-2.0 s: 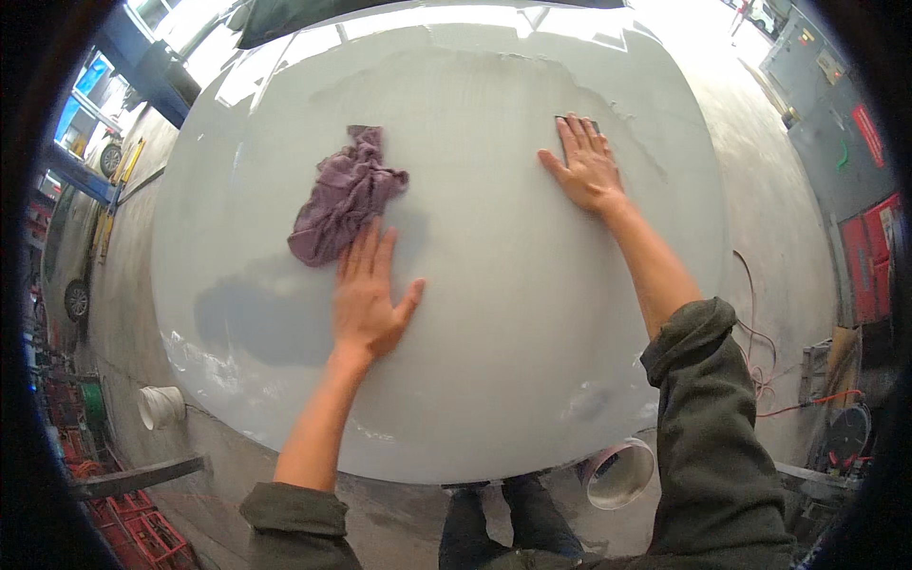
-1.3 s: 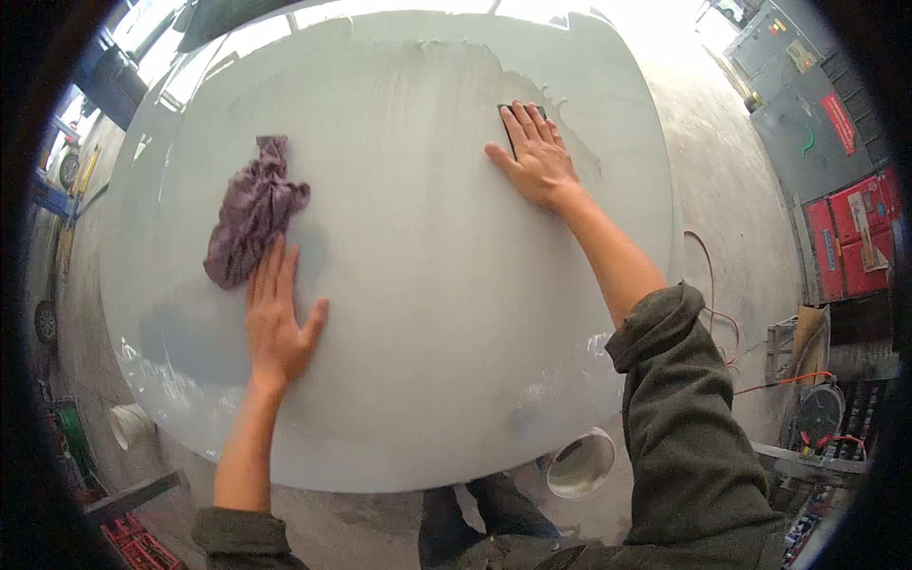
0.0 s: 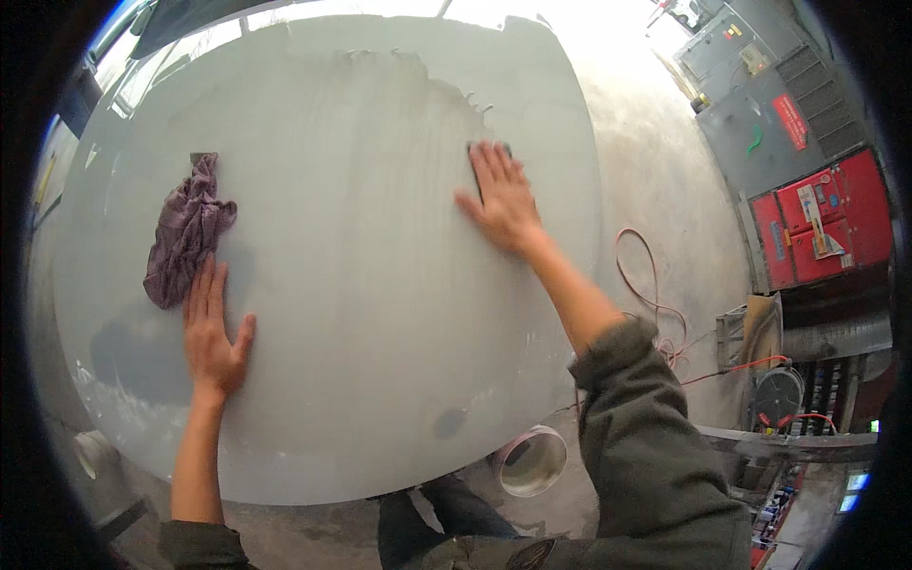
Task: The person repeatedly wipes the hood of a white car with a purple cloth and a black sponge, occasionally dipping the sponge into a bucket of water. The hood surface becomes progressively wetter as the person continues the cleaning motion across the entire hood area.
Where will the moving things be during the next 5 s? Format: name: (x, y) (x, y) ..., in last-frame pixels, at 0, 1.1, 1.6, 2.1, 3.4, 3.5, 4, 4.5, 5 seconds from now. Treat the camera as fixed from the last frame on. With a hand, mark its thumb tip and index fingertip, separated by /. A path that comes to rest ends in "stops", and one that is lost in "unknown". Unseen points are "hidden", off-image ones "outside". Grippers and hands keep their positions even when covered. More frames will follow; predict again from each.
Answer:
black sponge block: (493, 168) (513, 326) (570, 315) (548, 297) (525, 405) (544, 376) (532, 392) (516, 402) (529, 374)
left hand: (245, 314)/(218, 262) (221, 284)/(203, 239) (234, 273)/(218, 229) unknown
right hand: (454, 195)/(477, 148) (461, 346)/(507, 301) (519, 318)/(568, 285) (493, 311)/(546, 267) (494, 411)/(531, 383) (515, 378)/(551, 353) (503, 397)/(538, 371) (522, 355)/(538, 348) (498, 326)/(528, 291)

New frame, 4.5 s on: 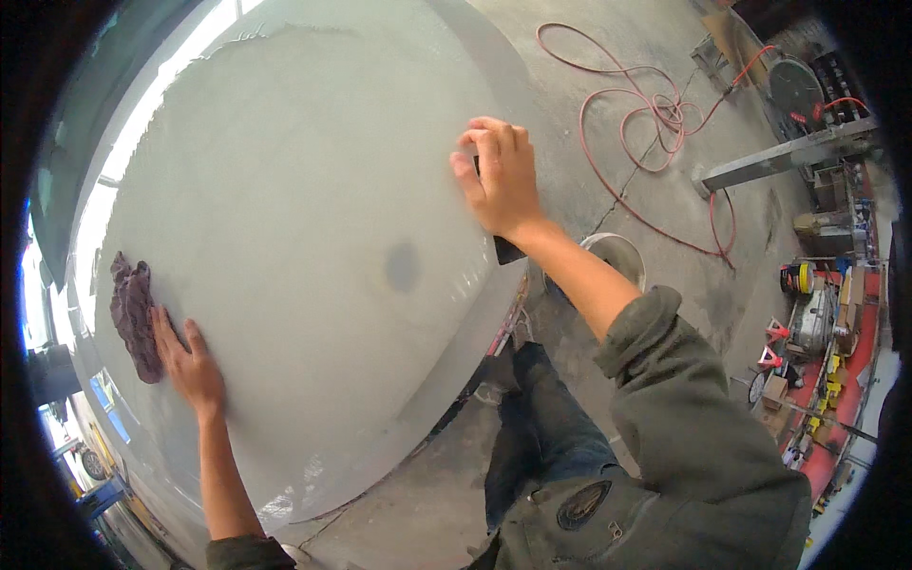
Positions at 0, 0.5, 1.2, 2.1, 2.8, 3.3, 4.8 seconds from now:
black sponge block: (494, 211) (476, 170) (459, 185) (493, 143) (503, 132) (502, 126) (459, 166)
right hand: (456, 160)/(468, 142) (397, 150)/(405, 102) (370, 185)/(383, 121) (406, 160)/(406, 91) (437, 83)/(462, 39) (441, 63)/(470, 29) (365, 197)/(361, 116)

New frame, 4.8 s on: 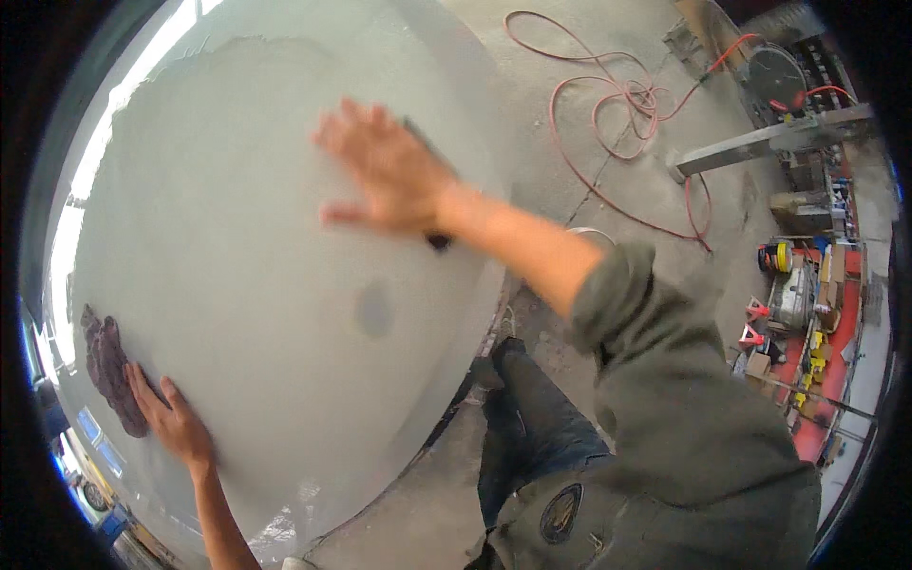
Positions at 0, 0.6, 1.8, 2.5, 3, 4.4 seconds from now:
black sponge block: (428, 185) (417, 107) (437, 90) (404, 265) (371, 62) hidden
left hand: (159, 383)/(131, 364) (162, 374)/(134, 356) (163, 382)/(137, 364) (320, 353)/(281, 301) (429, 354)/(386, 306) (448, 401)/(388, 371)
right hand: (326, 228)/(317, 135) (311, 123)/(328, 48) (340, 98)/(348, 37) (382, 333)/(378, 243) (357, 81)/(360, 34) (324, 52)/(327, 12)

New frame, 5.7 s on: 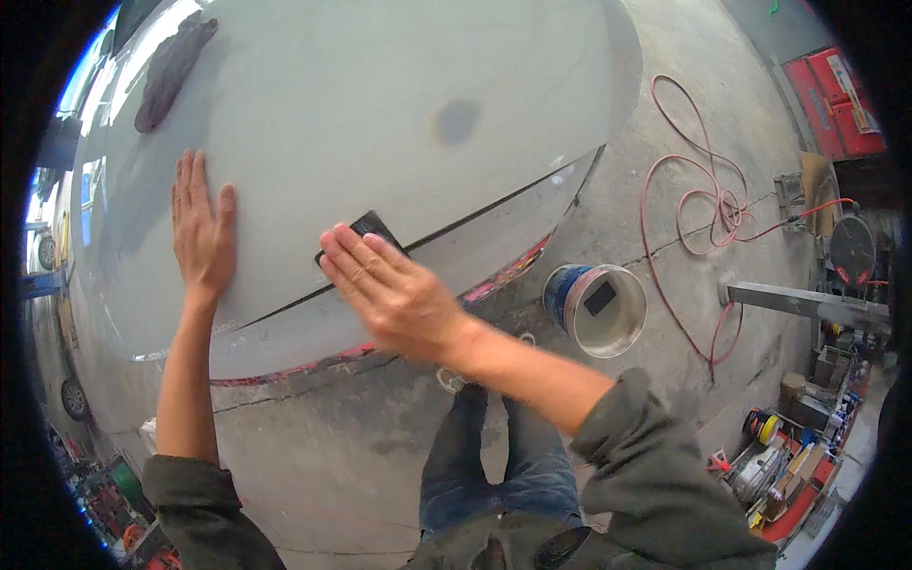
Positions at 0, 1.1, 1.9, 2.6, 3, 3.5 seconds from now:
black sponge block: (362, 247) (496, 184) (595, 137) hidden hidden (626, 82)
left hand: (225, 188)/(194, 155) (211, 205)/(178, 186) (204, 211)/(174, 192) (225, 193)/(193, 171) (203, 214)/(181, 191) (195, 219)/(176, 198)
right hand: (381, 291)/(334, 254) (511, 225)/(470, 191) (585, 154)/(593, 131) (329, 280)/(335, 272) (480, 214)/(486, 193) (619, 87)/(629, 78)

